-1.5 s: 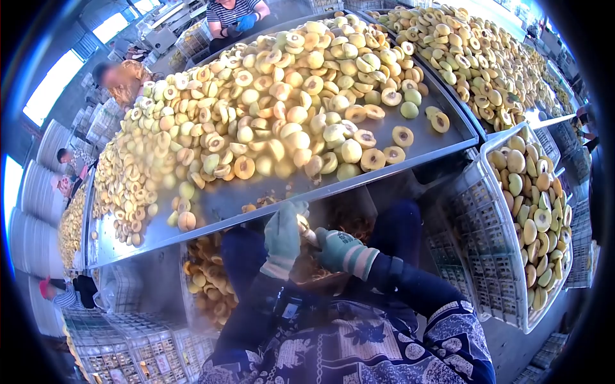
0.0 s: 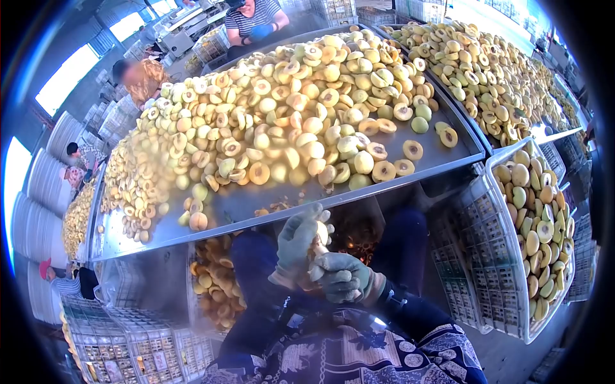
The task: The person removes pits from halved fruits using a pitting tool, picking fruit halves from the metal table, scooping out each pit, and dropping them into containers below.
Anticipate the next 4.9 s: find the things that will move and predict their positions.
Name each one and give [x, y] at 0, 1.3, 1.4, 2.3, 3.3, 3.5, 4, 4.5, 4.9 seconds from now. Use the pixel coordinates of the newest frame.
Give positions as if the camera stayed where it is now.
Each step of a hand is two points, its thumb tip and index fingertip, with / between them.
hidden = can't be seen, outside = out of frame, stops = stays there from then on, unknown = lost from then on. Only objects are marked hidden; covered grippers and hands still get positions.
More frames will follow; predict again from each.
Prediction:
metal pitting tool with pale handle: [320, 250] [321, 220] [323, 207] [321, 235] [317, 248] [309, 248] [294, 239] [311, 222] [297, 221]
yellow peach half: [258, 173] [273, 192] [283, 197] [311, 231] [312, 242] [310, 237] [235, 231] hidden hidden
yellow peach half: hidden hidden [233, 189] [233, 189] [233, 189] [233, 189] [233, 189] [232, 186] [252, 190]
left hand: [315, 220]/[320, 210] [274, 188]/[266, 182] [285, 191]/[280, 185] [294, 211]/[308, 202] [302, 219]/[314, 216] [295, 217]/[304, 212] [231, 218]/[227, 210] [235, 184]/[227, 182] [255, 184]/[259, 183]
right hand: [325, 259]/[314, 275] [310, 229]/[311, 234] [310, 217]/[308, 216] [317, 253]/[319, 241] [316, 270]/[312, 276] [311, 262]/[307, 276] [304, 254]/[295, 266] [301, 234]/[300, 241] [288, 232]/[290, 235]

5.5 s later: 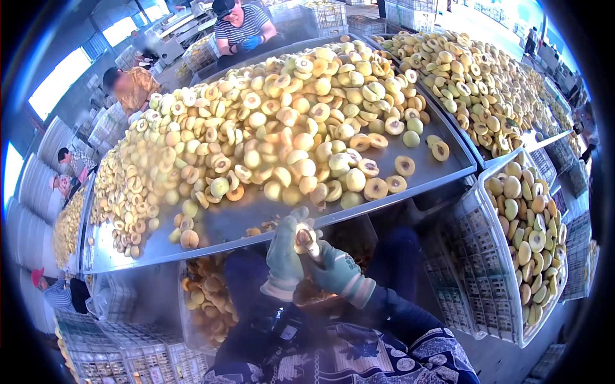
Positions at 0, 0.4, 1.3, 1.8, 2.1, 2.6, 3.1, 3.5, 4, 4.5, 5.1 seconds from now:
metal pitting tool with pale handle: [310, 246] [317, 252] [316, 266] [313, 263] [317, 253] [323, 247] [304, 236] [310, 254] [309, 262] [315, 264] [314, 272]
yellow peach half: [303, 238] [311, 242] [310, 251] [279, 252] hidden hidden hidden hidden hidden hidden hidden
yellow peach half: [273, 190] [273, 190] [273, 190] [273, 190] [273, 190] [279, 179] [285, 225] [301, 247] [303, 252] [303, 255] [308, 255]
left hand: [288, 220]/[300, 213] [296, 228]/[307, 218] [299, 231]/[309, 224] [254, 232]/[278, 223] [207, 248]/[201, 247] [283, 187]/[266, 184] [273, 208]/[293, 203] [290, 232]/[303, 220] [294, 243]/[302, 229] [297, 233]/[316, 235] [299, 243]/[306, 231]
right hand: [302, 261]/[306, 252] [309, 266]/[309, 249] [313, 282]/[312, 291] [317, 280]/[313, 290] [309, 271]/[310, 276] [315, 259]/[317, 267] [297, 248]/[294, 244] [302, 269]/[302, 262] [300, 275]/[298, 262] [312, 281]/[308, 281] [315, 288]/[305, 293]

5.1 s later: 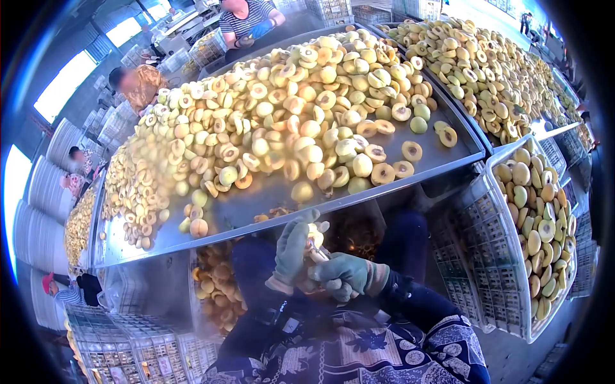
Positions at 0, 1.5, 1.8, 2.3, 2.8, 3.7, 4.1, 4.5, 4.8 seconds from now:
metal pitting tool with pale handle: [317, 254] [326, 220] [322, 229] [328, 252] [317, 259] [324, 224] [343, 191] [325, 218] [322, 232]
yellow peach half: [302, 192] [299, 199] [315, 221] [318, 246] [307, 242] hidden hidden hidden hidden
yellow peach half: [291, 170] [291, 170] [291, 170] [291, 170] [291, 170] [291, 166] [316, 193] [311, 209] [310, 224]
left hand: [304, 226]/[311, 214] [289, 184]/[304, 180] [304, 207]/[316, 195] [317, 229]/[332, 226] [310, 233]/[309, 220] [301, 167]/[282, 164] [317, 202]/[316, 171] [294, 205]/[313, 195] [293, 214]/[306, 198]
right hand: [318, 271]/[309, 275] [315, 229]/[316, 227] [315, 241]/[311, 237] [323, 268]/[319, 254] [325, 271]/[317, 284] [315, 239]/[314, 242] [328, 201]/[325, 203] [310, 231]/[309, 231] [309, 248]/[310, 237]

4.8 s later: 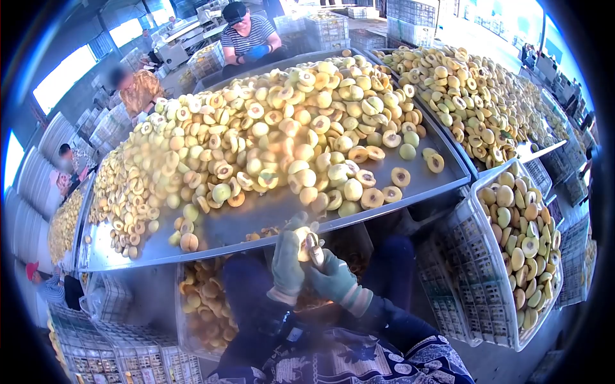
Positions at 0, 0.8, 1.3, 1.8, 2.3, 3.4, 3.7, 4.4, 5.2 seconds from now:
metal pitting tool with pale handle: [315, 252] [320, 255] [321, 261] [322, 264] [311, 268] [322, 255] [331, 248] [318, 243] [314, 268]
yellow peach half: [306, 244] [314, 243] [314, 252] [313, 255] [306, 252] hidden hidden hidden hidden
yellow peach half: [308, 196] [308, 196] [308, 196] [308, 196] [308, 196] [308, 196] [309, 194] [306, 235] [308, 253]
left hand: [290, 234]/[302, 219] [300, 237]/[306, 221] [303, 236]/[311, 227] [306, 237]/[321, 238] [293, 242]/[304, 234] [218, 244]/[208, 241] [317, 193]/[298, 189] [290, 218]/[307, 212] [301, 238]/[311, 232]
right hand: [303, 267]/[304, 256] [314, 257]/[302, 255] [312, 275]/[302, 274] [316, 260]/[301, 269] [305, 286]/[297, 290] [313, 266]/[311, 274] [320, 280]/[318, 265] [312, 258]/[312, 248] [313, 284]/[305, 293]

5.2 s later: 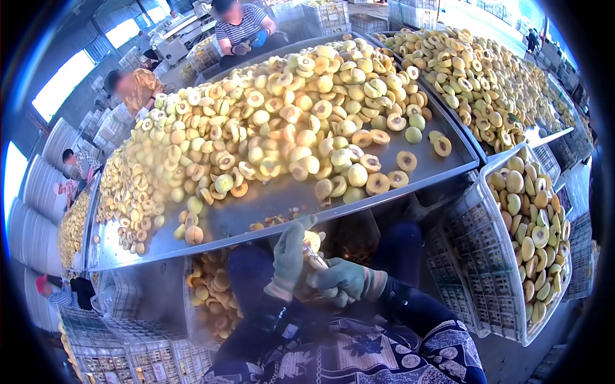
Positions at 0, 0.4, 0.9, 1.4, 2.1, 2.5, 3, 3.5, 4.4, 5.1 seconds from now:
metal pitting tool with pale handle: [315, 259] [312, 255] [330, 241] [329, 236] [355, 228] [325, 235] [318, 252] [313, 255] [315, 267] [310, 263]
yellow peach half: [310, 243] [250, 232] hidden hidden hidden hidden hidden hidden hidden hidden
yellow peach half: [324, 189] [324, 189] [323, 188] [328, 187] [322, 201] [315, 229] [310, 244] [308, 243] [309, 254] [263, 242]
left hand: [302, 228]/[313, 221] [246, 224]/[241, 217] [323, 193]/[315, 175] [335, 185]/[325, 176] [323, 193]/[324, 185] [301, 209]/[319, 201] [297, 220]/[315, 221] [290, 230]/[303, 220] [301, 234]/[317, 233] [249, 226]/[252, 223]
right hand: [314, 276]/[306, 285] [319, 274]/[314, 284] [321, 254]/[317, 257] [321, 249]/[317, 250] [340, 240]/[344, 243] [315, 246]/[313, 244] [313, 268]/[312, 260] [304, 268]/[302, 262] [312, 284]/[303, 273] [313, 282]/[302, 294]

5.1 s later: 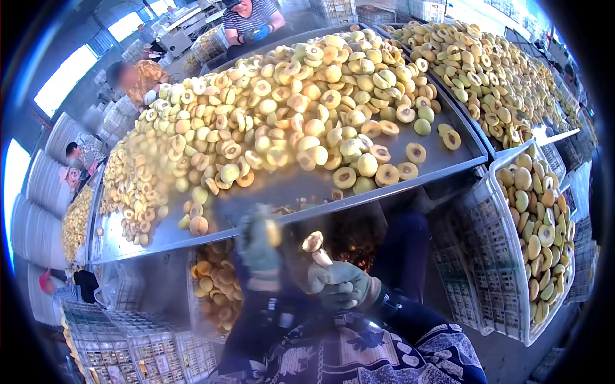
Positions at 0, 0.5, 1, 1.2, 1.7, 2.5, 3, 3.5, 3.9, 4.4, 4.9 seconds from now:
metal pitting tool with pale handle: [320, 255] [348, 229] [374, 188] [361, 194] [324, 236] [328, 248] [319, 256] [305, 254] [295, 250] [312, 241] [306, 230]
yellow peach half: [344, 178] [344, 178] [341, 192] [338, 201] [317, 226] [320, 240] [313, 243] [307, 243] [298, 237] hidden hidden
left hand: [256, 216]/[259, 214] [335, 178]/[321, 174] [344, 186]/[338, 177] [330, 187]/[339, 177] [293, 203]/[320, 202] [314, 219]/[328, 213] [304, 219]/[319, 219] [292, 219]/[309, 222] [282, 221]/[293, 217] [216, 230]/[213, 238] [241, 178]/[236, 163]
right hand: [322, 274]/[311, 287] [336, 246]/[334, 248] [361, 193]/[362, 191] [344, 198]/[338, 198] [319, 253]/[323, 239] [327, 273]/[322, 267] [314, 271]/[310, 281] [308, 270]/[302, 284] [303, 265]/[294, 274] [306, 261]/[304, 263] [298, 240]/[297, 245]

